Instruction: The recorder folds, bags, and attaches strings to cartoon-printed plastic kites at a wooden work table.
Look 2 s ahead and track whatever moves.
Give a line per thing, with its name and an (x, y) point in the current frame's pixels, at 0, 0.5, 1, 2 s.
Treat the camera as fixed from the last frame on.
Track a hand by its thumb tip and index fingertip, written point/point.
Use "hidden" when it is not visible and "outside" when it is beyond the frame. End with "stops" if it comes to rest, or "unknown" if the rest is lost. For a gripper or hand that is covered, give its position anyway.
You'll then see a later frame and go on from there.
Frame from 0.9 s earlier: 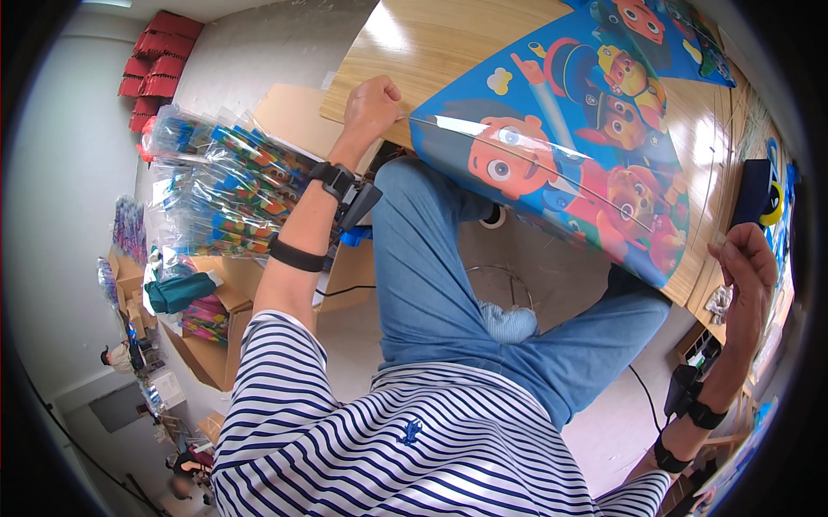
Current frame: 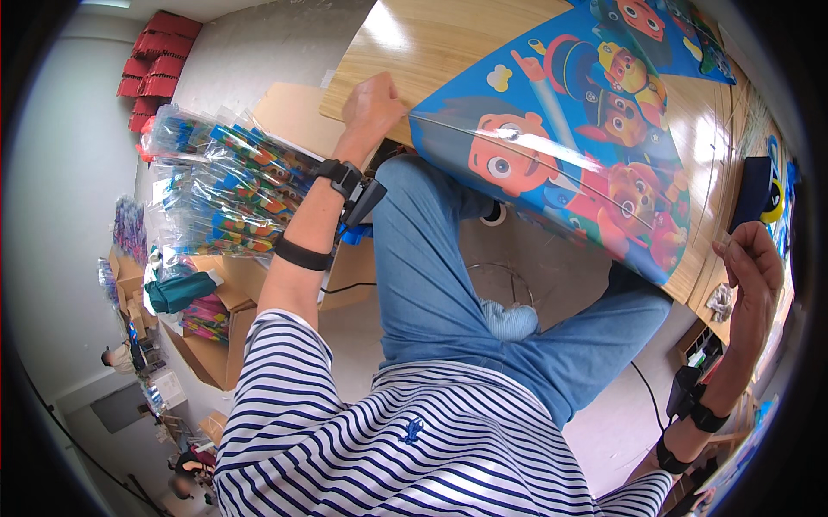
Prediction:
blue cartoon-printed plastic kite: (561, 142) (561, 140) (577, 151) (563, 144)
left hand: (401, 110)/(389, 99) (400, 111)/(384, 109) (389, 108)/(378, 109) (404, 106)/(380, 115)
right hand: (737, 244)/(734, 249) (720, 244)/(719, 245) (695, 247)/(691, 248) (687, 255)/(684, 256)

